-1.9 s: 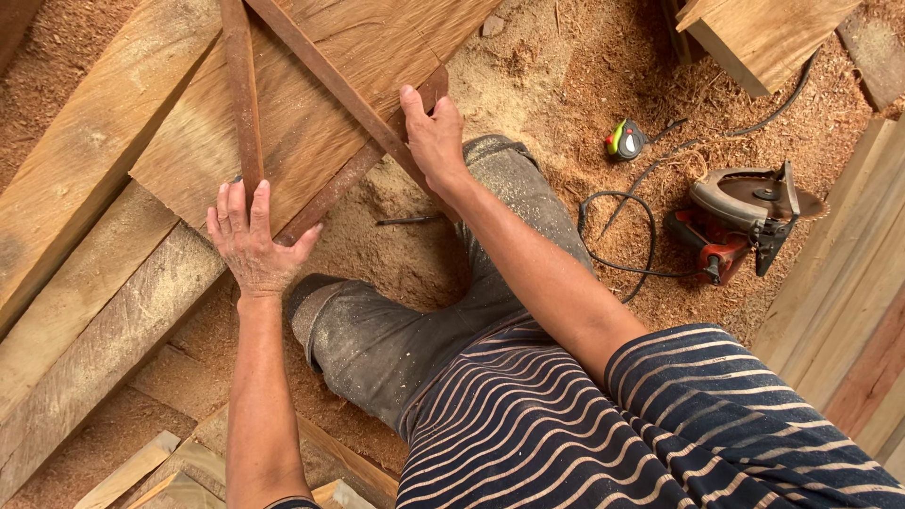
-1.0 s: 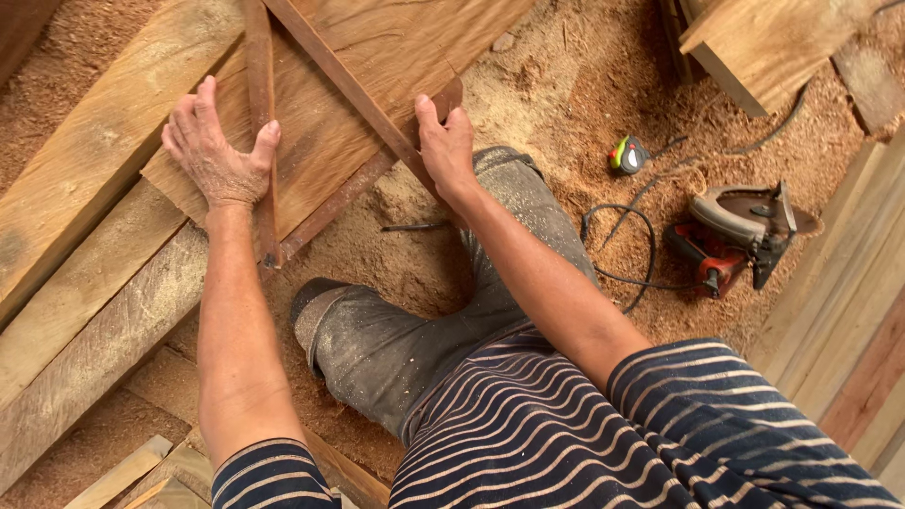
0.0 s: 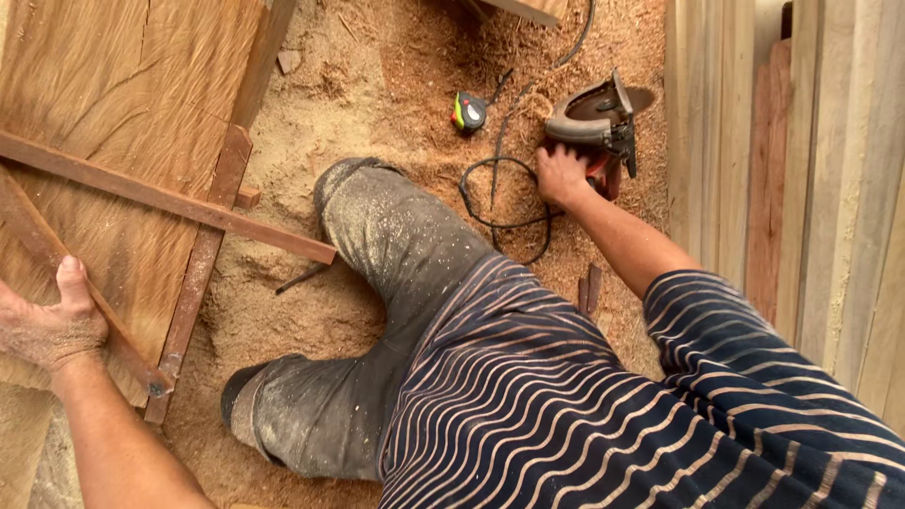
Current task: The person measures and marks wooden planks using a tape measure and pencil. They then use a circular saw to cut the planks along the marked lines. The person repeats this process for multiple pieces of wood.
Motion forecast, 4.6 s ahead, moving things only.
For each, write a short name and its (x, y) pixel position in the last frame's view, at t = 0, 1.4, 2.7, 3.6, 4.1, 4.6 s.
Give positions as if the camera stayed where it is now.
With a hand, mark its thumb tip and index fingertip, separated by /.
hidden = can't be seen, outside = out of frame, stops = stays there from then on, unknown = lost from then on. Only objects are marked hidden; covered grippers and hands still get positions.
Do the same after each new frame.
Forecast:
red and grey circular saw: (594, 134) outside outside outside outside outside
left hand: (81, 274)/outside (91, 237)/(4, 225) (88, 248)/outside (95, 255)/(0, 248) (95, 256)/(6, 250) (97, 259)/(7, 251)
right hand: (544, 180)/(547, 158) (398, 278)/(368, 234) (310, 321)/(273, 287) (252, 299)/(206, 271) (224, 295)/(169, 266) (197, 284)/(136, 258)

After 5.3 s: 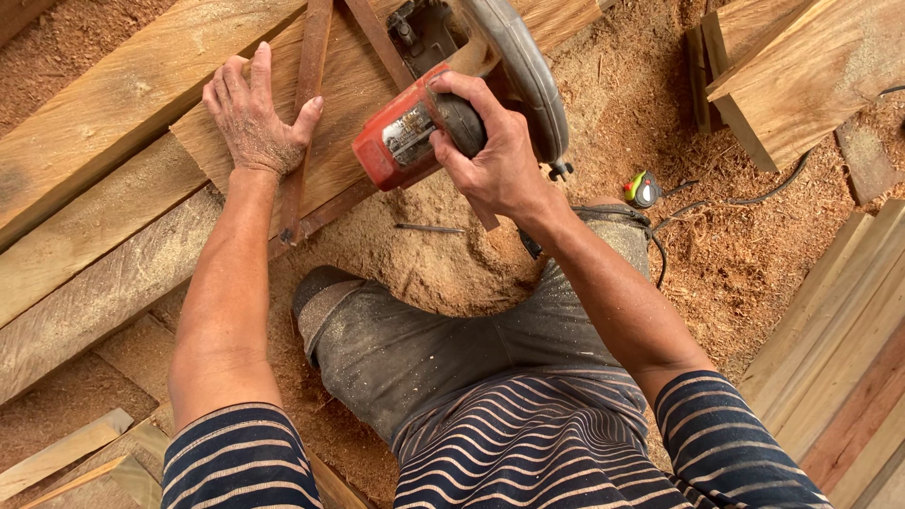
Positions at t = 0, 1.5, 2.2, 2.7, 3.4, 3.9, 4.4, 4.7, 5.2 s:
red and grey circular saw: (460, 92) (400, 44) (397, 21) (392, 8) outside (777, 74) outside (807, 304) (726, 280)
left hand: (317, 99)/(265, 50) (321, 101)/(263, 50) (321, 100)/(261, 48) (317, 99)/(259, 45) (323, 93)/(264, 38) (450, 85)/(431, 45) (708, 289)/(699, 280) (692, 341)/(713, 320) (662, 283)/(683, 260)
right hand: (438, 138)/(435, 86) (388, 54)/outside (371, 21)/outside outside outside outside (895, 172)/(898, 153) (733, 270)/(737, 252) (643, 255)/(652, 247)

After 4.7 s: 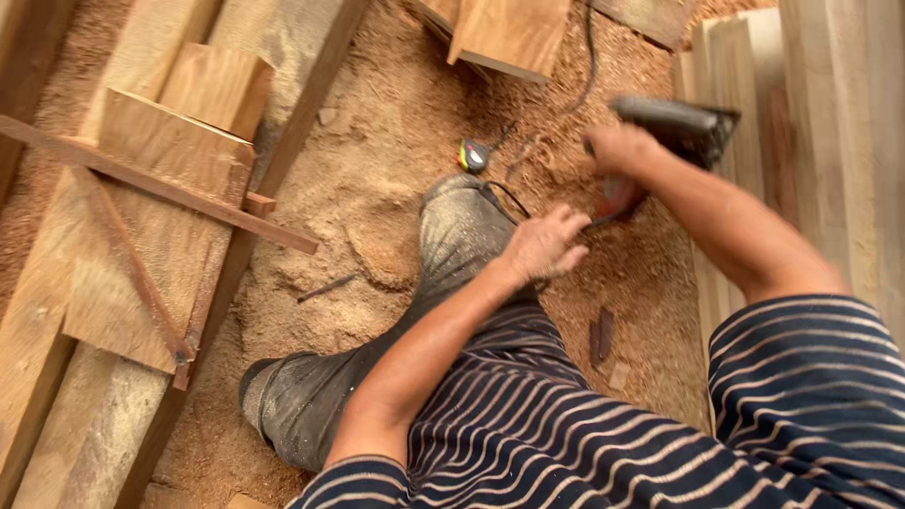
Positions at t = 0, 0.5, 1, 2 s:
red and grey circular saw: (658, 148) (606, 174) (598, 212) (598, 212)
short wooden plank end piece: (218, 88) (218, 88) (218, 88) outside
left hand: (580, 250)/(582, 221) (511, 222)/(511, 192) (319, 168)/(287, 151) outside
right hand: (595, 164)/(590, 146) (543, 201)/(548, 189) (442, 201)/(443, 182) (402, 242)/(405, 203)

